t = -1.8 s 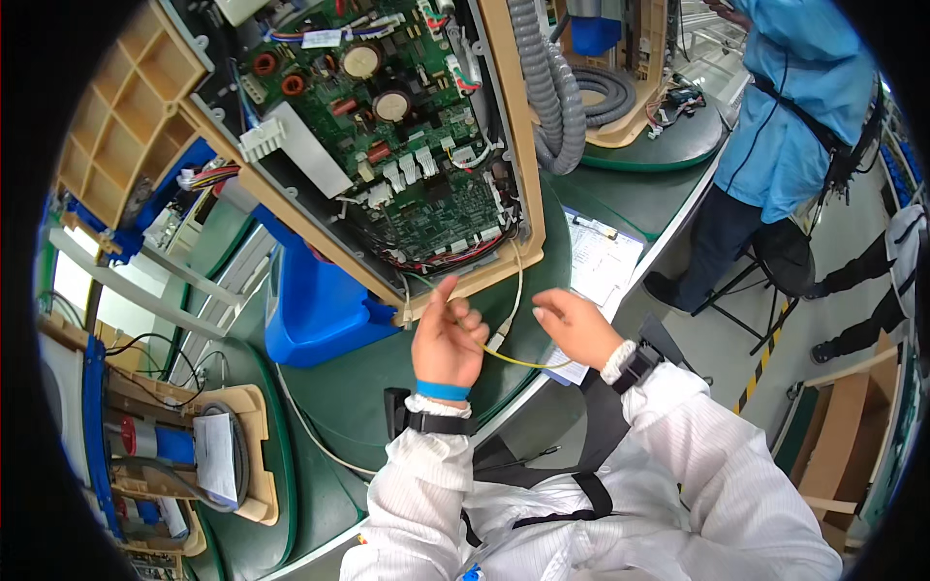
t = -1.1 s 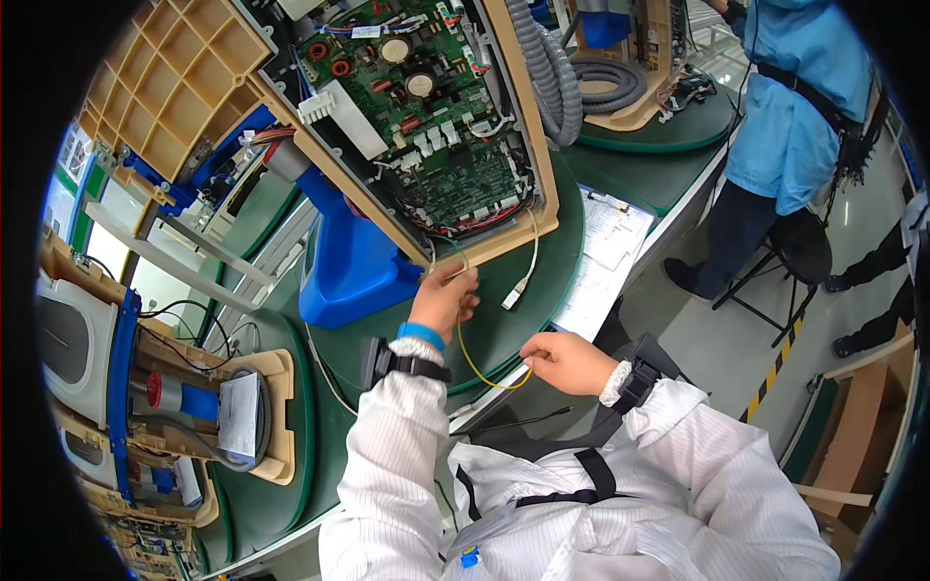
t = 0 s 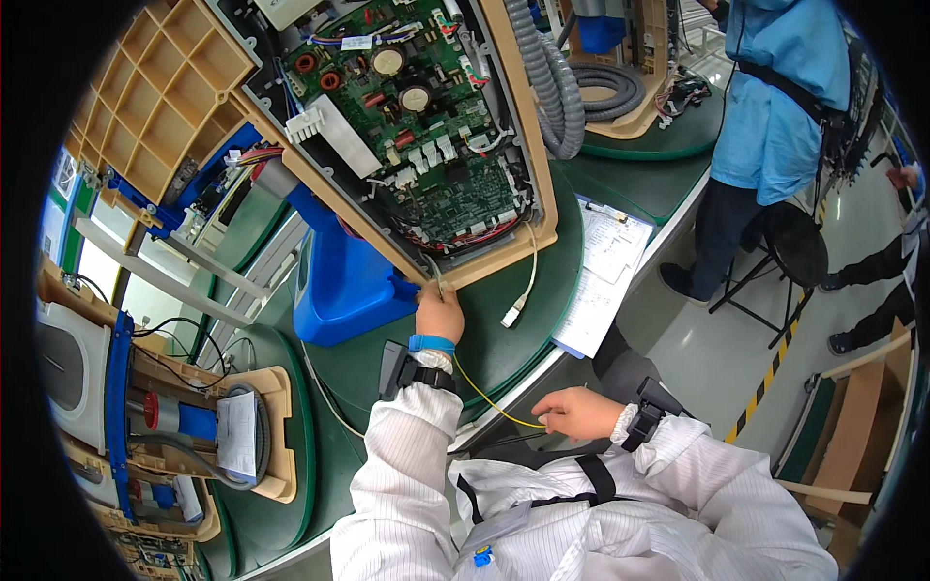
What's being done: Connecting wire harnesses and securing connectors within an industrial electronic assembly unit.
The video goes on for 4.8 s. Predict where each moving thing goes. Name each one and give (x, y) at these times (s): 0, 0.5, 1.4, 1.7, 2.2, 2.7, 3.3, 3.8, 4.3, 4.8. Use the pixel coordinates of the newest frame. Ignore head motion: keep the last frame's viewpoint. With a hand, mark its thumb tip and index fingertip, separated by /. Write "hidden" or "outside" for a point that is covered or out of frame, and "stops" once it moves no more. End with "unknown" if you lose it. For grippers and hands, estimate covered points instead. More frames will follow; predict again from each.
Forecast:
green-yellow ground wire: (491, 402) (502, 384) (488, 367) (487, 365) (490, 365) (490, 368) (487, 367) (482, 368) stops
short cable with white coupler: (511, 315) (511, 315) (498, 252) (497, 254) (491, 253) (489, 252) (495, 245) (489, 242) (488, 243) hidden
short grey cable with plug: (437, 276) (469, 260) (483, 253) (484, 251) (479, 251) (480, 252) (484, 249) (481, 246) (482, 246) (472, 243)
left hand: (446, 283)/(436, 274) (462, 261)/(475, 254) (469, 252)/(489, 243) (469, 251)/(488, 243) (475, 250)/(491, 245) (469, 259)/(481, 265) (467, 266)/(471, 252) stops
right hand: (546, 418)/(538, 415) (557, 338)/(547, 323) (500, 265)/(508, 261) (498, 264)/(510, 268) (488, 258)/(506, 267) (485, 252)/(509, 255) (487, 249)/(507, 243) (482, 247)/(502, 238) (482, 253)/(505, 244) (480, 248)/(499, 239)

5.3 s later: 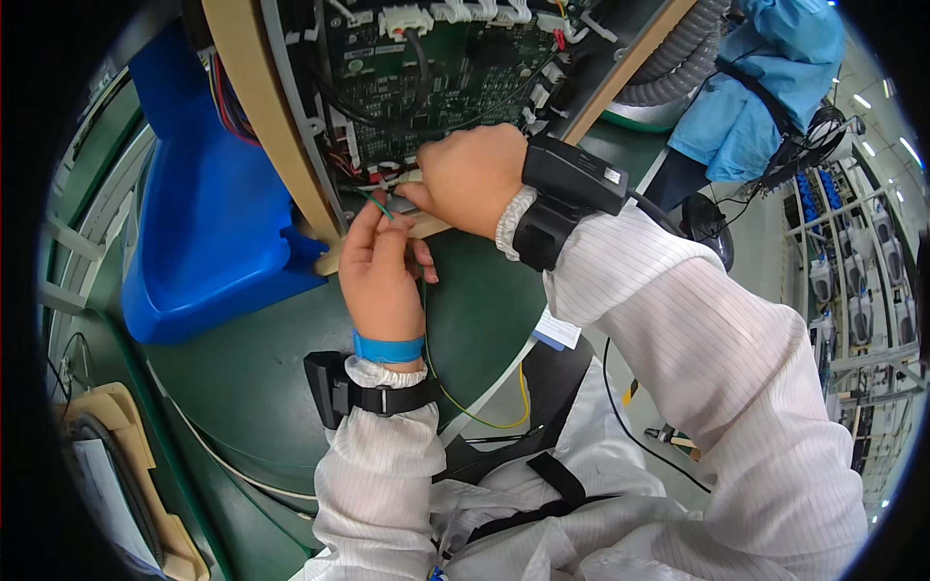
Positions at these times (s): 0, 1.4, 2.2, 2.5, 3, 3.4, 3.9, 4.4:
green-yellow ground wire: (437, 382) (426, 369) (425, 365) (425, 366) (431, 362) (431, 364) (426, 375) (448, 372)
short cable with white coupler: hidden (434, 194) (432, 188) (442, 188) (438, 180) (441, 182) (439, 178) (458, 182)
short grey cable with plug: (395, 180) (405, 186) (409, 184) (416, 182) (414, 180) (416, 183) (408, 181) hidden
left hand: (396, 216)/(385, 192) (402, 224)/(402, 197) (401, 222)/(401, 197) (408, 224)/(404, 195) (416, 224)/(409, 192) (414, 223)/(409, 193) (416, 228)/(387, 209) (427, 194)/(433, 171)
right hand: (413, 192)/(445, 175) (513, 204)/(511, 188) (499, 172)/(494, 176) (516, 197)/(509, 191) (504, 185)/(502, 174) (489, 181)/(488, 184) (476, 174)/(480, 178) (470, 184)/(485, 176)

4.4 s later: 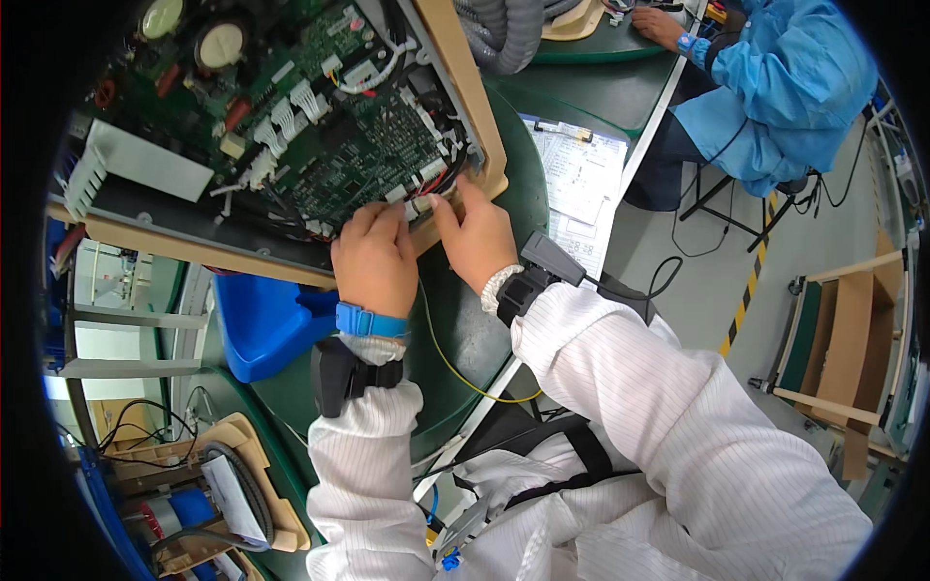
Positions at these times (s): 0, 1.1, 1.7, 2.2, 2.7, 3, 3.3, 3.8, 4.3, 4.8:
long grey network cable: (316, 451) (316, 451) (316, 451) (316, 451) (312, 442) (297, 419) (292, 406) (220, 482) (232, 543) (262, 489)
left hand: (398, 226)/(397, 205) (402, 221)/(402, 213) (399, 381)/(395, 367) (382, 380)/(380, 372) (346, 445)/(315, 448) (324, 426)/(314, 429) (331, 415)/(312, 421) (230, 488)/(237, 482) outside/(267, 563) (231, 473)/(231, 444)
right hand: (437, 199)/(462, 179) (441, 214)/(452, 189) (468, 238)/(467, 209) (527, 323)/(505, 312) (691, 302)/(682, 297) (690, 320)/(684, 318) (655, 341)/(648, 341) (653, 344)/(645, 342) (589, 363)/(585, 362) (621, 362)/(611, 362)

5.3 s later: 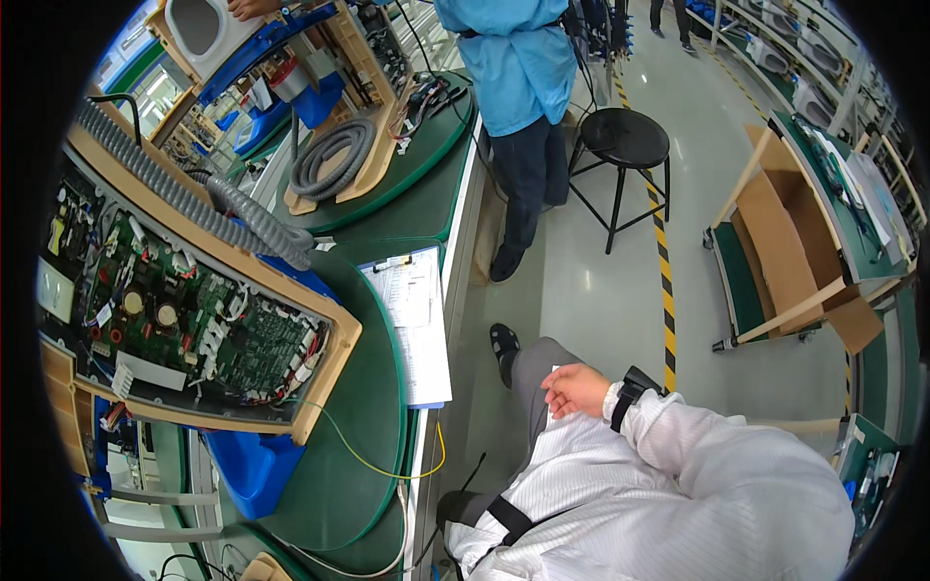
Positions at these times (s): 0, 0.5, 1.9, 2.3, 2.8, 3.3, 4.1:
metal T-handle socket wrench: hidden hidden (477, 83) (484, 98) (494, 120) (518, 190) (548, 352)
left hand: outside (374, 439)/(375, 432) (379, 448)/(379, 448) (379, 451)/(377, 449) (379, 440)/(378, 441) (374, 420)/(368, 414) (500, 407)/(493, 407)
right hand: (552, 386)/(545, 387) (530, 270)/(524, 260) (474, 72)/(480, 77) (477, 75)/(489, 82) (496, 120)/(494, 118) (536, 214)/(538, 217) (829, 255)/(832, 249)

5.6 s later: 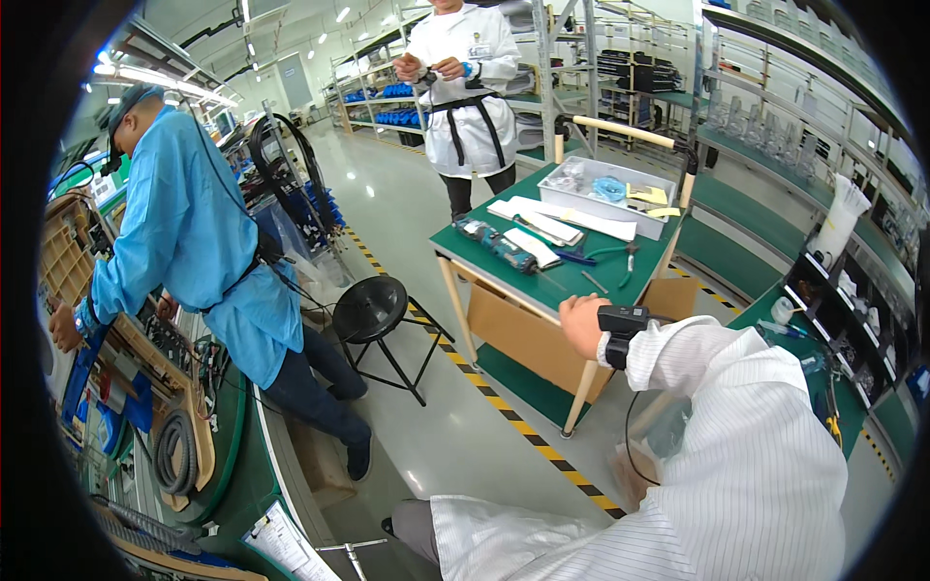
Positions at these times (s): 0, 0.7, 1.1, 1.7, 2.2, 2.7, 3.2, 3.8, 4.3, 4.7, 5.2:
metal T-handle socket wrench: (356, 566) (365, 555) (372, 557) (389, 561) (345, 564) outside (421, 566) (599, 492) (564, 475) (589, 467) (600, 460)
green-topped tool cart: (559, 254) (530, 323) stops
left hand: outside outside outside outside outside outside outside (570, 563)/(559, 576) (540, 542)/(543, 543) (565, 534)/(564, 536) (567, 531)/(565, 534)
right hand: (585, 321)/(579, 297) (585, 216)/(579, 223) (568, 269)/(568, 261) (570, 251)/(568, 245) (590, 208)/(579, 207) outside outside (901, 303)/(898, 304) (879, 306)/(879, 304) (872, 302)/(871, 299) (867, 304)/(868, 301)

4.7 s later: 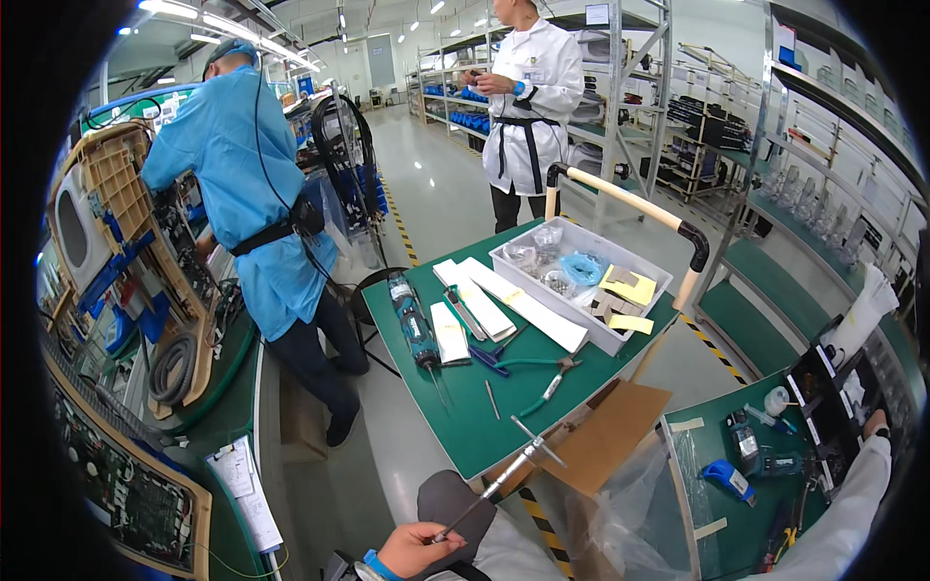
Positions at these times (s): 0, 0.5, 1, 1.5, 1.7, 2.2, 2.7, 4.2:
metal T-handle socket wrench: (490, 491) (496, 485) (487, 485) (484, 483) (461, 486) (406, 468) (284, 558) (223, 578)
left hand: (456, 543)/(455, 544) (457, 540)/(455, 543) (452, 540)/(453, 544) (451, 541)/(445, 546) (437, 541)/(436, 547) (399, 538)/(405, 536) outside outside
right hand: (874, 422)/(874, 418) (869, 422)/(870, 420) (869, 425)/(869, 426) (869, 431)/(870, 426) (879, 407)/(883, 400) (871, 342)/(870, 329) outside outside

